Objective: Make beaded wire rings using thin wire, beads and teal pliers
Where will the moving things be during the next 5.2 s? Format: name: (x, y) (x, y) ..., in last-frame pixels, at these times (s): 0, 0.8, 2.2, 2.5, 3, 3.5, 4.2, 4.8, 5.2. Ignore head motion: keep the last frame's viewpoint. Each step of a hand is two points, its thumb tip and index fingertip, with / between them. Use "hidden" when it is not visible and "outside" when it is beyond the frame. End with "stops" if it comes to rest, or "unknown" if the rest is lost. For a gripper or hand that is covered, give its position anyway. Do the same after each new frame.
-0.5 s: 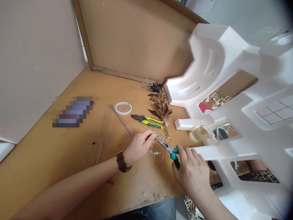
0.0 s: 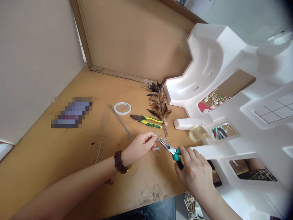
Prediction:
teal-handled needle-nose pliers: (174, 152) (178, 154) (159, 147) stops
beaded wire rings with blue beads: (156, 145) (154, 142) (146, 118) (130, 102) (122, 96) (123, 98) (141, 136) (148, 132) (149, 134)
left hand: (158, 137)/(157, 145) (154, 131)/(154, 137) (140, 114)/(143, 115) (121, 99)/(125, 101) (110, 93)/(116, 95) (115, 96)/(120, 97) (146, 126)/(147, 131) (146, 137)/(145, 138) (149, 132)/(148, 136)
right hand: (179, 159)/(179, 150) (183, 162)/(179, 150) (161, 141)/(159, 142) (144, 146)/(144, 149) (140, 144)/(140, 142) (133, 138)/(132, 139) (157, 130)/(155, 130) (152, 136)/(151, 139) (151, 133)/(151, 136)

